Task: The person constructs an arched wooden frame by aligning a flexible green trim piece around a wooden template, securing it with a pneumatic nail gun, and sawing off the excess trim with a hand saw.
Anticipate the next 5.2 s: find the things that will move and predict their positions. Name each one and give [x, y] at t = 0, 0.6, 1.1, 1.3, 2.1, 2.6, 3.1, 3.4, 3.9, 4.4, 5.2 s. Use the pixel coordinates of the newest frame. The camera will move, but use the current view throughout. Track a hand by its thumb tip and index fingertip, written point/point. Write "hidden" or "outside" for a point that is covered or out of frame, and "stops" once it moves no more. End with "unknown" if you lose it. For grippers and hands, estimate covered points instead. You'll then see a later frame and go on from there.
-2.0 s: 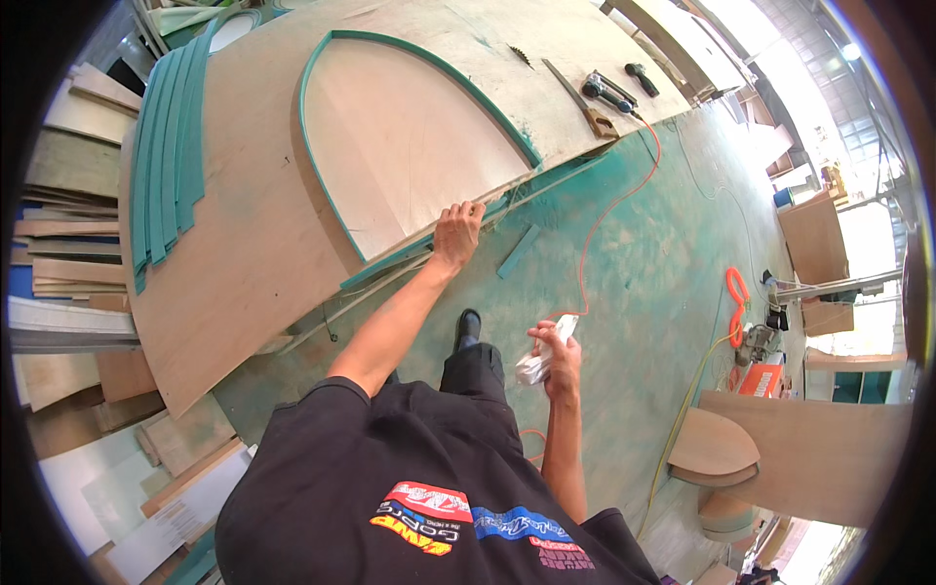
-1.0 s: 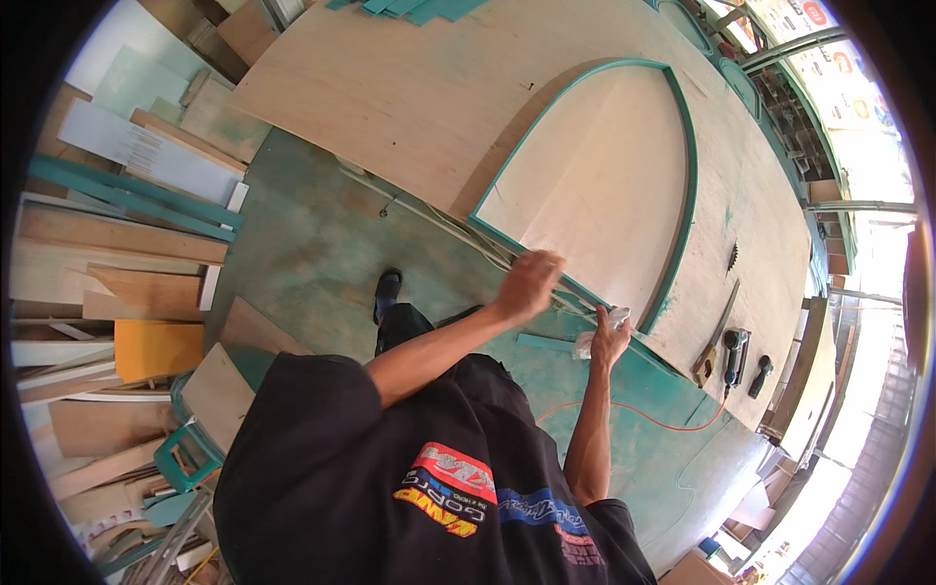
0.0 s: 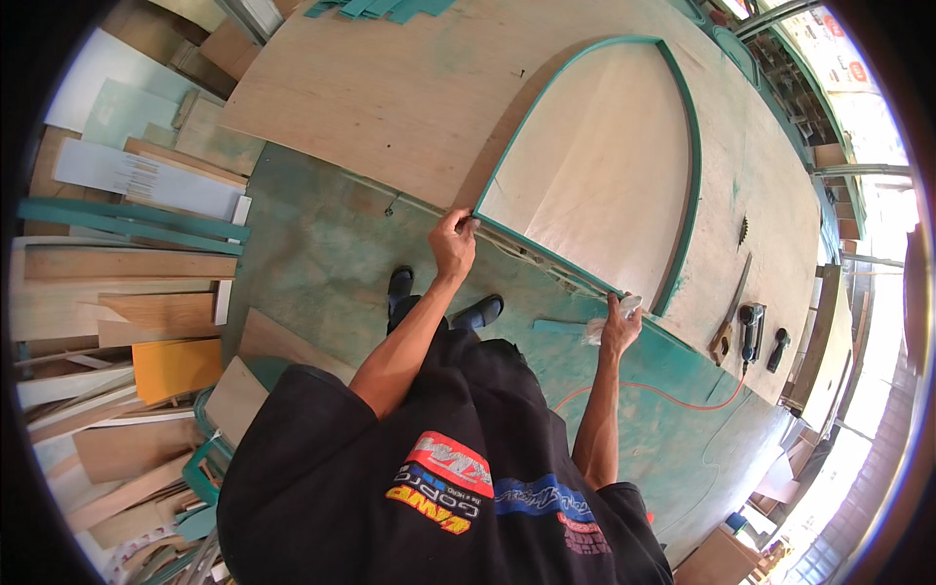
straight green trim strip: [548, 257] [545, 257] [547, 258] [547, 258] [434, 212] [476, 255] [484, 254] [490, 261] [486, 260] [488, 259] [493, 256]
white plastic glue bag: [610, 319] [605, 316] [601, 315] [601, 314] [556, 332] [544, 286] [559, 265] [561, 270] [570, 290] stops
left hand: [473, 220]/[468, 211] [475, 222]/[467, 214] [467, 219]/[456, 219] [471, 220]/[456, 218] [380, 118]/[420, 113] [455, 172]/[511, 196] [479, 176]/[525, 195] [504, 190]/[529, 212] [509, 196]/[524, 212] [510, 205]/[527, 212] [516, 188]/[536, 212]
right hand: [612, 294]/[625, 295] [608, 290]/[622, 294] [609, 295]/[619, 296] [607, 297]/[614, 296] [566, 297]/[556, 291] [555, 242]/[533, 250] [561, 219]/[545, 223] [570, 224]/[557, 224] [569, 230]/[565, 230] [576, 229]/[574, 226] [604, 213]/[577, 221]

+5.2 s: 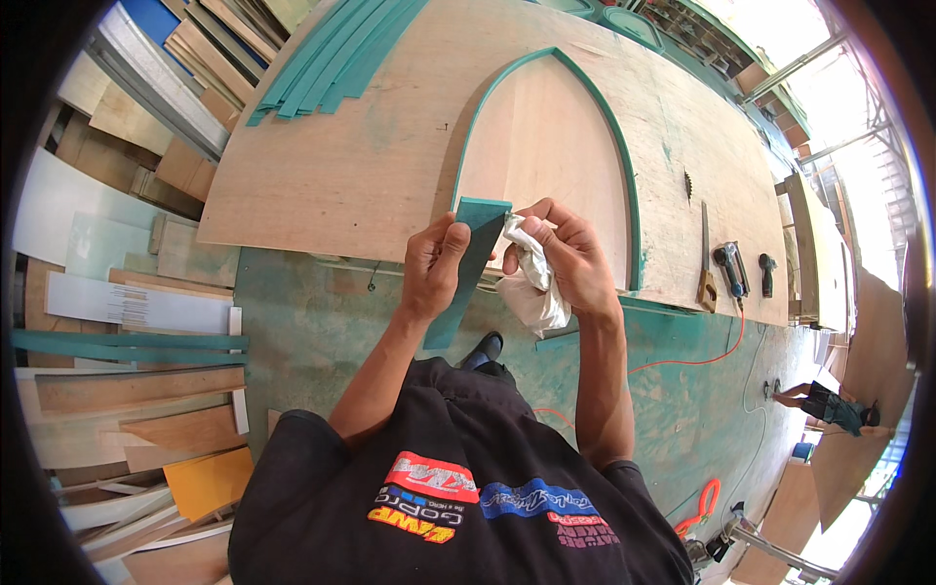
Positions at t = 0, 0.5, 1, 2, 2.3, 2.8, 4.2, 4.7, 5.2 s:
straight green trim strip: [464, 278] [439, 275] [442, 284] [507, 301] [507, 303] [508, 300] [492, 252] [472, 207] [454, 201]
white plastic glue bag: [532, 284] [513, 353] [499, 392] [570, 299] [568, 294] [568, 282] [517, 321] [511, 346] [528, 375]
left hand: [462, 221]/[485, 234] [413, 185]/[440, 210] [412, 190]/[441, 213] [519, 217]/[501, 256] [526, 221]/[506, 258] [526, 220]/[503, 255] [486, 127]/[472, 180] [441, 72]/[434, 119] [382, 87]/[400, 113]
right hand: [531, 215]/[516, 229] [529, 312]/[510, 313] [485, 367]/[491, 364] [580, 246]/[563, 243] [570, 232]/[559, 227] [566, 220]/[557, 222] [515, 278]/[509, 270] [509, 313]/[502, 306] [522, 342]/[519, 339]

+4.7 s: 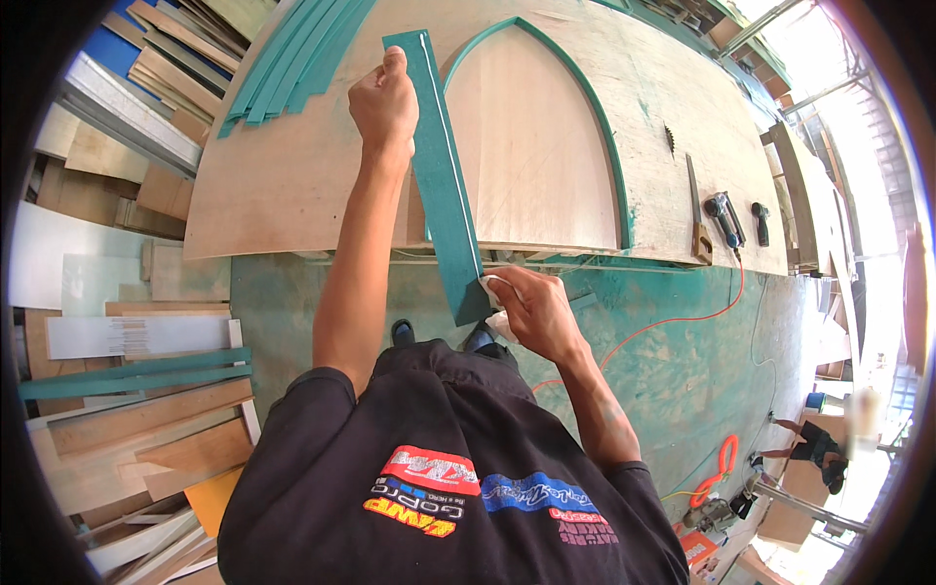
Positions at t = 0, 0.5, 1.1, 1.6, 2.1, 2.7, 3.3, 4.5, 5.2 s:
straight green trim strip: [442, 178] [427, 177] [287, 258] [354, 298] [487, 289] [506, 262] [504, 255] stops
white plastic glue bag: [500, 316] [524, 345] [405, 175] [357, 178] stops
left hand: [393, 50]/[392, 96] [340, 75]/[361, 97] [200, 260]/[214, 250] [278, 288]/[281, 282] [424, 268]/[409, 260] [440, 252]/[422, 249] [427, 248]/[415, 248] [421, 236]/[427, 246] [417, 235]/[417, 238]
right hand: [493, 282]/[487, 275] [513, 311]/[511, 309] [401, 155]/[399, 150] [405, 179]/[411, 156] [575, 330]/[578, 322] [585, 275]/[588, 267] [582, 261]/[583, 256] [580, 247]/[571, 252] [572, 246]/[566, 251]

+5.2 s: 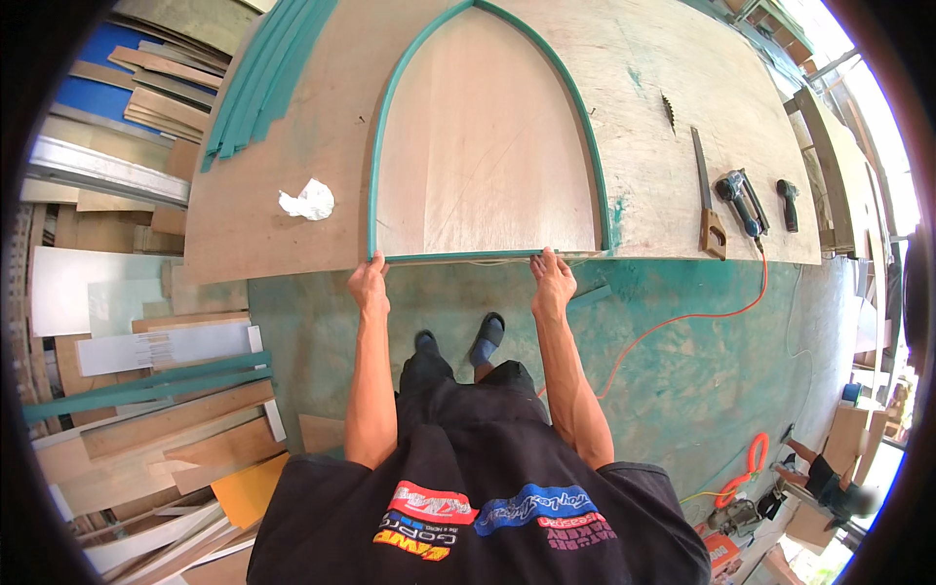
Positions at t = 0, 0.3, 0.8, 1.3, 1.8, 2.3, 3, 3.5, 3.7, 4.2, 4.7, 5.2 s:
straight green trim strip: [468, 257] [469, 252] [468, 248] [471, 252] [467, 255] [467, 263] [478, 258] [489, 256] [488, 255] [494, 250] stops
blue pneumatic nail gun: [741, 200] [741, 200] [741, 200] [741, 200] [741, 200] [739, 194] [776, 288] [551, 308] [548, 304] [538, 299] stops
left hand: [377, 249]/[380, 251] [381, 245]/[383, 248] [386, 238]/[386, 247] [452, 263]/[442, 235] [448, 259]/[454, 247] [439, 266]/[446, 254] [450, 261]/[458, 253] [463, 255]/[471, 243] stops
right hand: [546, 247]/[545, 251] [520, 240]/[513, 247] [506, 236]/[503, 241] [501, 238]/[496, 244] [502, 284]/[494, 287] [733, 214]/[749, 199] [761, 281]/[763, 286] [536, 301]/[538, 301] [532, 296]/[533, 297] [519, 294]/[533, 291] stops

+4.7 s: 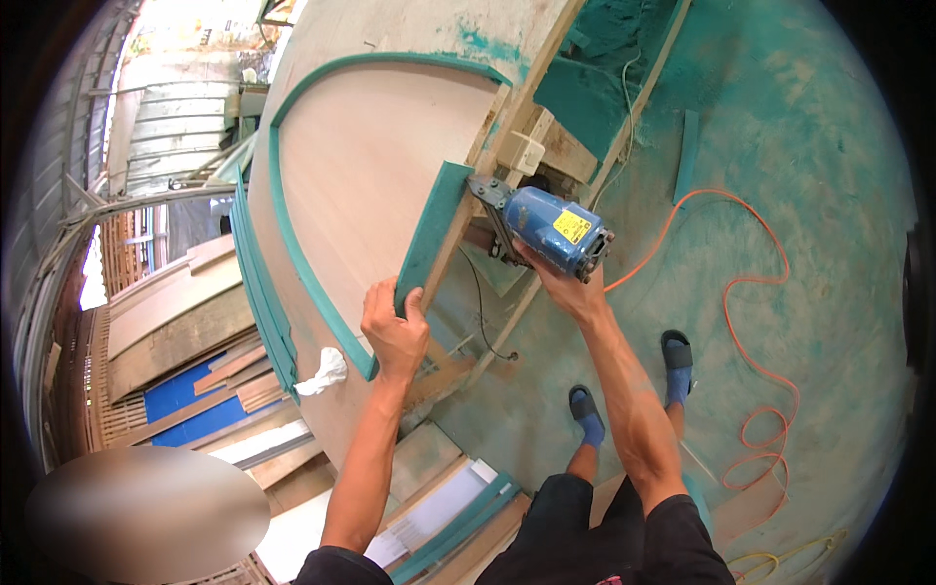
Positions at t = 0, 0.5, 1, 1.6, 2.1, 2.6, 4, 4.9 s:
straight green trim strip: [421, 259] [418, 257] [415, 277] [405, 293] [405, 291] [406, 291] [384, 340] [384, 340]
blue pneumatic nail gun: [546, 228] [541, 236] [515, 280] [519, 284] [518, 287] [518, 291] [488, 342] [480, 354]
left hand: [415, 290]/[403, 278] [417, 285]/[405, 273] [409, 304]/[394, 288] [406, 317]/[393, 300] [407, 317]/[394, 300] [407, 316]/[394, 301] [393, 356]/[376, 338] [394, 373]/[378, 346]
right hand: [515, 247]/[533, 220] [508, 254]/[533, 220] [490, 303]/[508, 267] [502, 305]/[511, 274] [507, 306]/[515, 275] [499, 306]/[506, 277] [487, 348]/[499, 340] [479, 361]/[481, 354]

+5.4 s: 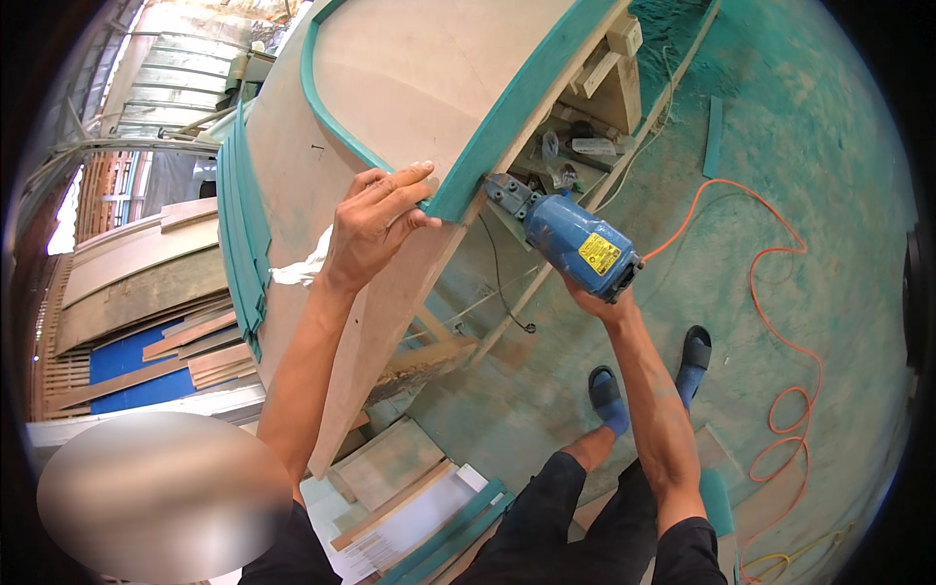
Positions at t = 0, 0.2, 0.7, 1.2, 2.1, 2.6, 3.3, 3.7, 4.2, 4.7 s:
blue pneumatic nail gun: [572, 241] [579, 242] [582, 245] [585, 246] [575, 247] [562, 266] [602, 258] [618, 369] [620, 347] [630, 355]
left hand: [437, 220]/[428, 191] [436, 215]/[434, 189] [442, 229]/[438, 188] [439, 215]/[434, 186] [451, 224]/[442, 179] [452, 219]/[439, 185] [440, 194]/[455, 167] [474, 213]/[456, 188] [467, 203]/[472, 167] [505, 179]/[497, 177]
right hand: [557, 265]/[559, 240] [560, 264]/[561, 242] [561, 272]/[569, 246] [560, 273]/[572, 244] [553, 273]/[561, 250] [549, 295]/[548, 265] [568, 280]/[579, 268] [642, 354]/[609, 351] [662, 332]/[608, 333] [687, 340]/[621, 338]

